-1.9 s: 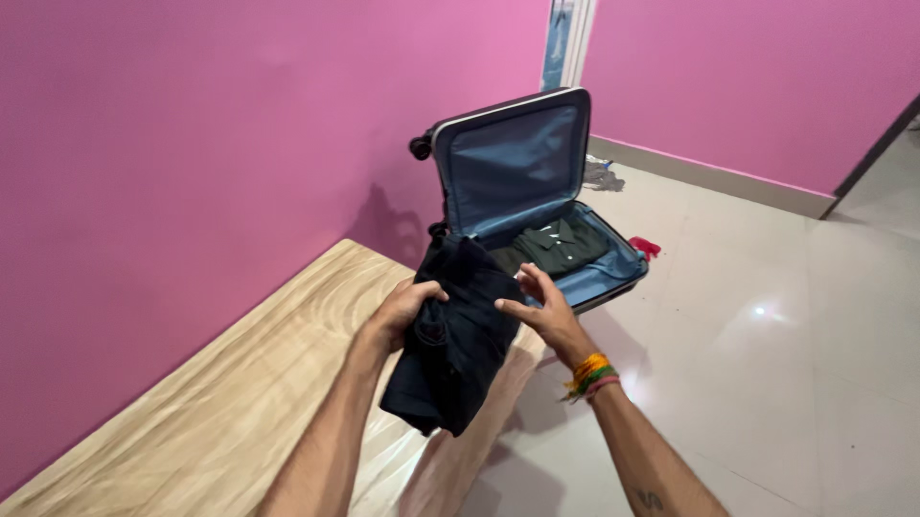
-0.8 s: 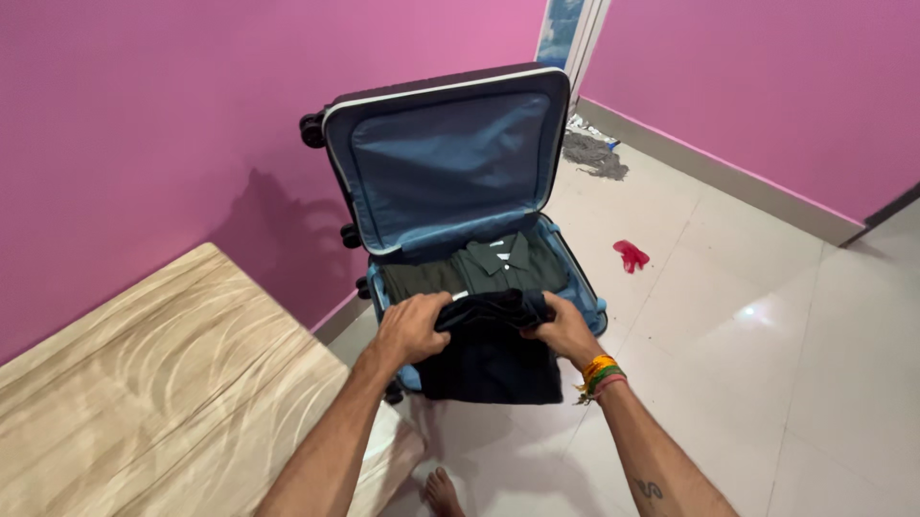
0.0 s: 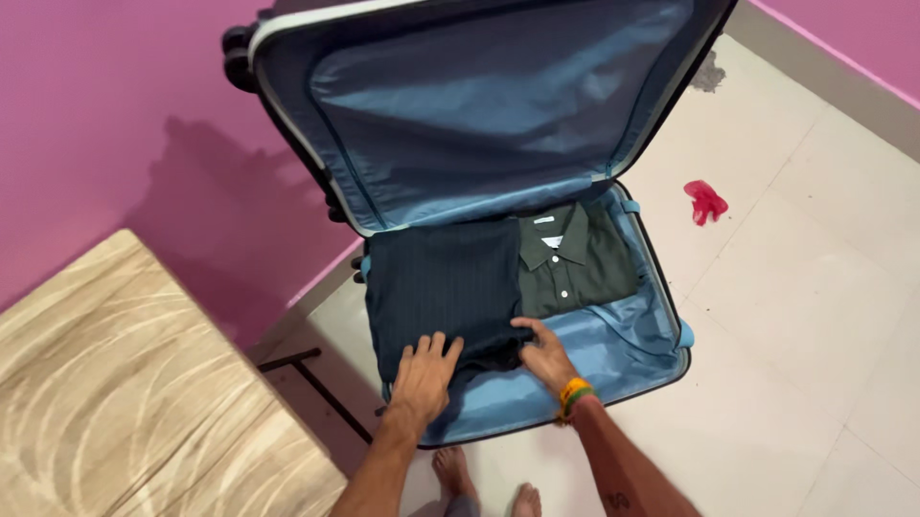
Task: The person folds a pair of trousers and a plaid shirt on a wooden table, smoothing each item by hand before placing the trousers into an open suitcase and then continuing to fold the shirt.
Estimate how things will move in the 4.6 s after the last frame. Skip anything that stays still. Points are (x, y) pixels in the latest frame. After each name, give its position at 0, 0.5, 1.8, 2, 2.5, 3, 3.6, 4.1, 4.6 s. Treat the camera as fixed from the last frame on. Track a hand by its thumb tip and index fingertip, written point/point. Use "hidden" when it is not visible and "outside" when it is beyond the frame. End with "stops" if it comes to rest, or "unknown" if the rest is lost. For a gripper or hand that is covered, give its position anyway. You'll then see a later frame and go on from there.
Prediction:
dark navy folded trousers: (446, 299) (454, 330) (472, 336) stops
left hand: (435, 383)/(458, 337) (472, 415)/(463, 373) (430, 323)/(413, 282) (428, 317)/(412, 277) (446, 297)/(425, 264) (456, 380)/(436, 332) (461, 400)/(447, 386) (340, 442)/(315, 405) outside
right hand: (521, 355)/(511, 324) (521, 382)/(524, 365) (467, 298)/(482, 263) (462, 293)/(474, 252) (476, 300)/(483, 256) (504, 370)/(503, 326) (540, 382)/(535, 362) (515, 348)/(510, 290) outside

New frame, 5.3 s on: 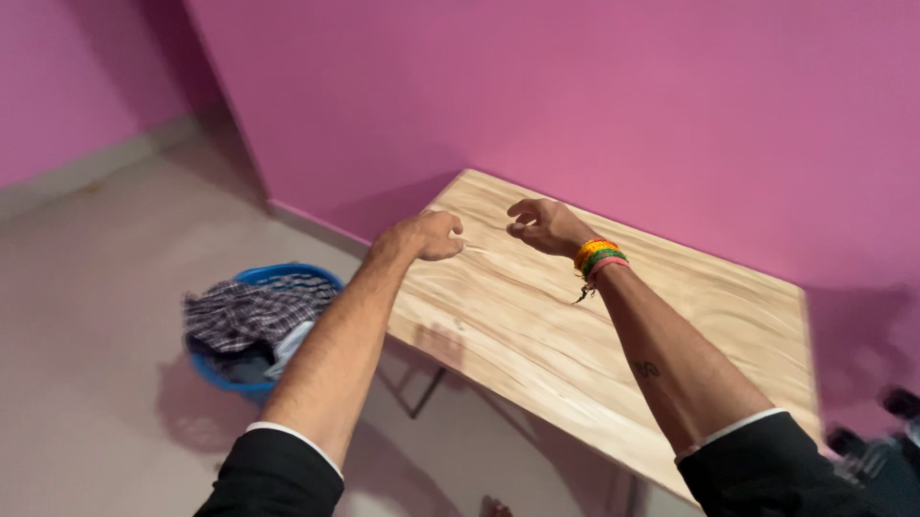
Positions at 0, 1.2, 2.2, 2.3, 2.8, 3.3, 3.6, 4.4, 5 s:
plaid shirt: (259, 312) (259, 312) (262, 302) (272, 296) (274, 167) (487, 165) (547, 231) (604, 225) (647, 244)
left hand: (456, 246)/(454, 227) (250, 289)/(248, 296) (247, 293)/(254, 290) (254, 274)/(259, 272) (257, 72)/(266, 75) (484, 93)/(487, 86) (567, 145)/(572, 140) (665, 120)/(690, 115) (705, 152)/(692, 166)
right hand: (511, 227)/(514, 212) (271, 267)/(266, 267) (250, 268)/(253, 278) (265, 261)/(266, 271) (276, 59)/(267, 67) (537, 33)/(547, 47) (645, 134)/(638, 151) (753, 159)/(740, 159) (779, 144)/(795, 139)

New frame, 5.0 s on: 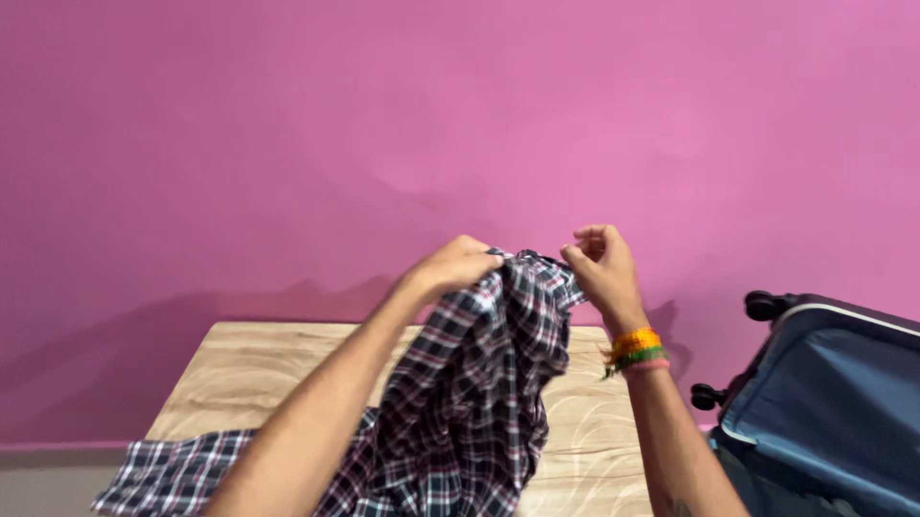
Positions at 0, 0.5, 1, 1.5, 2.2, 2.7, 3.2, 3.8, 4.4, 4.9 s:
plaid shirt: (474, 395) (474, 401) (455, 404) (433, 425) (402, 409) (409, 389) (384, 401) (417, 419) (398, 436) outside
left hand: (495, 262)/(488, 281) (505, 279)/(506, 249) (420, 276)/(429, 279) (412, 388)/(400, 308) (368, 299)/(372, 301) (401, 369)/(387, 345) (382, 310)/(382, 309) (351, 378)/(349, 374) (349, 369)/(350, 345) outside/(311, 487)
right hand: (565, 246)/(576, 233) (548, 280)/(528, 263) (557, 334)/(550, 319) (513, 329)/(496, 321) (494, 409)/(493, 389) (502, 235)/(495, 246) (449, 396)/(470, 363) (496, 358)/(517, 340) (559, 411)/(556, 402) outside/(662, 504)

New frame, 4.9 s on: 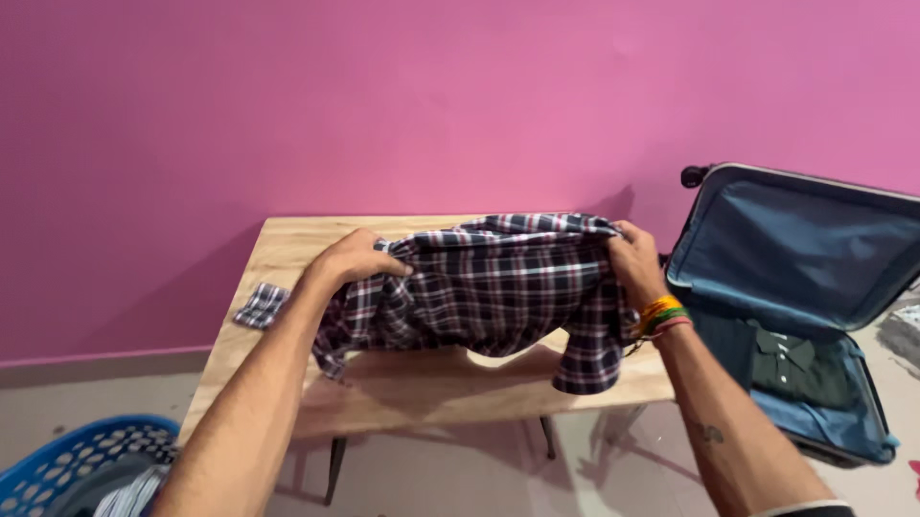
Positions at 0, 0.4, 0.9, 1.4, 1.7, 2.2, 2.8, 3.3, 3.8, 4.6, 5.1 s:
plaid shirt: (489, 292) (528, 361) (533, 393) (559, 456) (607, 471) (636, 497) (524, 394) (477, 331) (490, 287) (464, 298) (461, 312)
left hand: (407, 273)/(395, 256) (480, 314)/(471, 313) (466, 321)/(482, 310) (478, 375)/(477, 342) (562, 438)/(557, 427) (551, 363)/(538, 331) (389, 268)/(391, 255) (340, 212)/(344, 199) (345, 147)/(342, 146) (329, 176)/(328, 179) (396, 236)/(371, 252)
right hand: (607, 236)/(597, 235) (689, 274)/(676, 270) (711, 314)/(710, 307) (736, 369)/(725, 362) (839, 350)/(822, 352) (842, 341)/(812, 335) (698, 268)/(682, 261) (665, 228)/(664, 220) (652, 163)/(652, 154) (581, 188)/(580, 187) (513, 266)/(512, 251)

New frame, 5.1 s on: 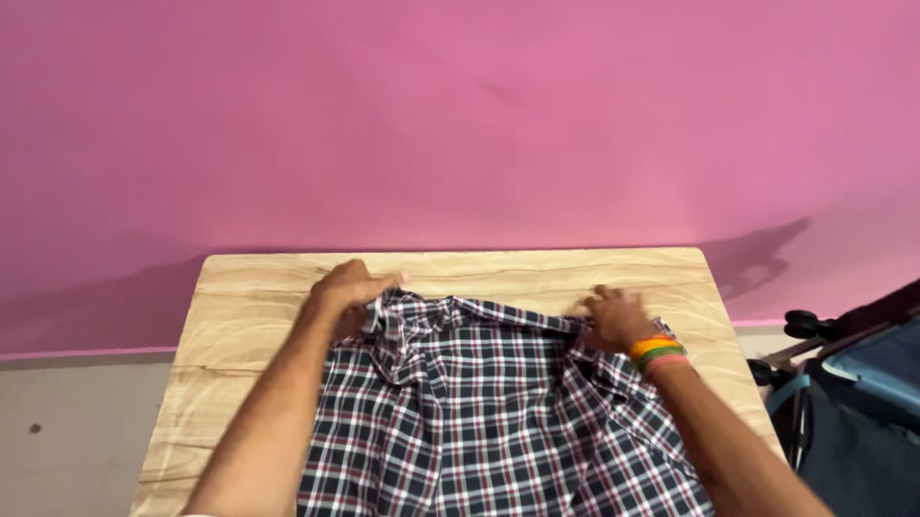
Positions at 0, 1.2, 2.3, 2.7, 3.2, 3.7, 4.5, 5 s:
plaid shirt: (496, 416) (517, 433) (514, 450) (505, 471) (489, 451) (489, 433) (509, 397) (492, 426)
left hand: (406, 280)/(366, 294) (471, 350)/(469, 347) (467, 289)/(463, 291) (431, 310)/(411, 294) (464, 231)/(477, 216) (476, 222)/(484, 200) (407, 326)/(399, 309) (320, 348)/(302, 331)
right hand: (585, 335)/(587, 301) (510, 361)/(497, 345) (502, 345)/(484, 312) (562, 195)/(544, 190) (497, 278)/(488, 235) (481, 289)/(489, 280) (546, 358)/(550, 321) (571, 356)/(577, 348)

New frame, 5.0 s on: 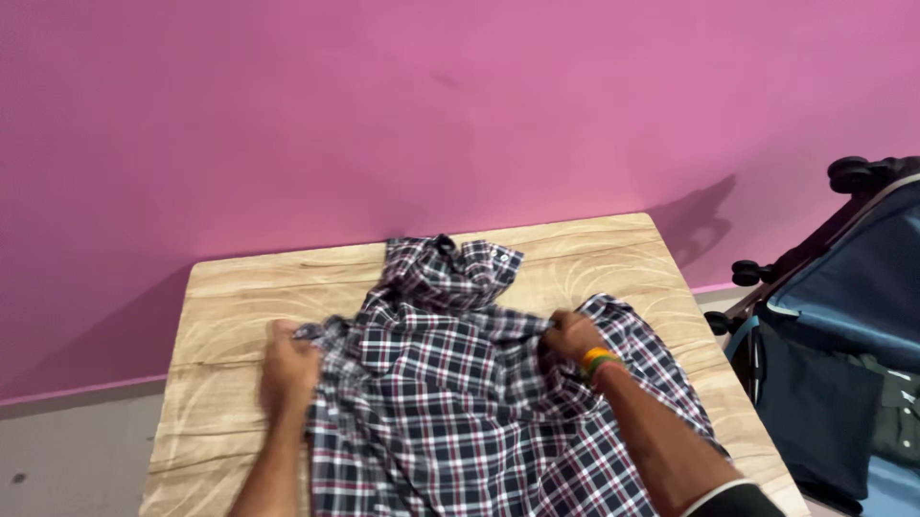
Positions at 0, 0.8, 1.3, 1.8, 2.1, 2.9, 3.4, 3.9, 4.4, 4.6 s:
plaid shirt: (482, 402) (484, 408) (484, 408) (484, 408) (470, 406) (521, 424) (512, 406) (525, 388) (502, 383) (503, 385)
left hand: (312, 347)/(292, 334) (465, 466)/(461, 387) (534, 462)/(544, 399) (556, 448)/(550, 392) (556, 440)/(565, 392) (585, 473)/(584, 406) (572, 397)/(567, 369) (597, 370)/(597, 320) (586, 349)/(589, 314) (590, 369)/(599, 317)
right hand: (547, 330)/(553, 323) (597, 407)/(604, 362) (648, 408)/(672, 371) (696, 422)/(728, 403) (691, 446)/(691, 437) (637, 421)/(634, 385) (692, 359)/(715, 327) (688, 323)/(693, 323) (651, 286)/(649, 269) (657, 296)/(648, 283)

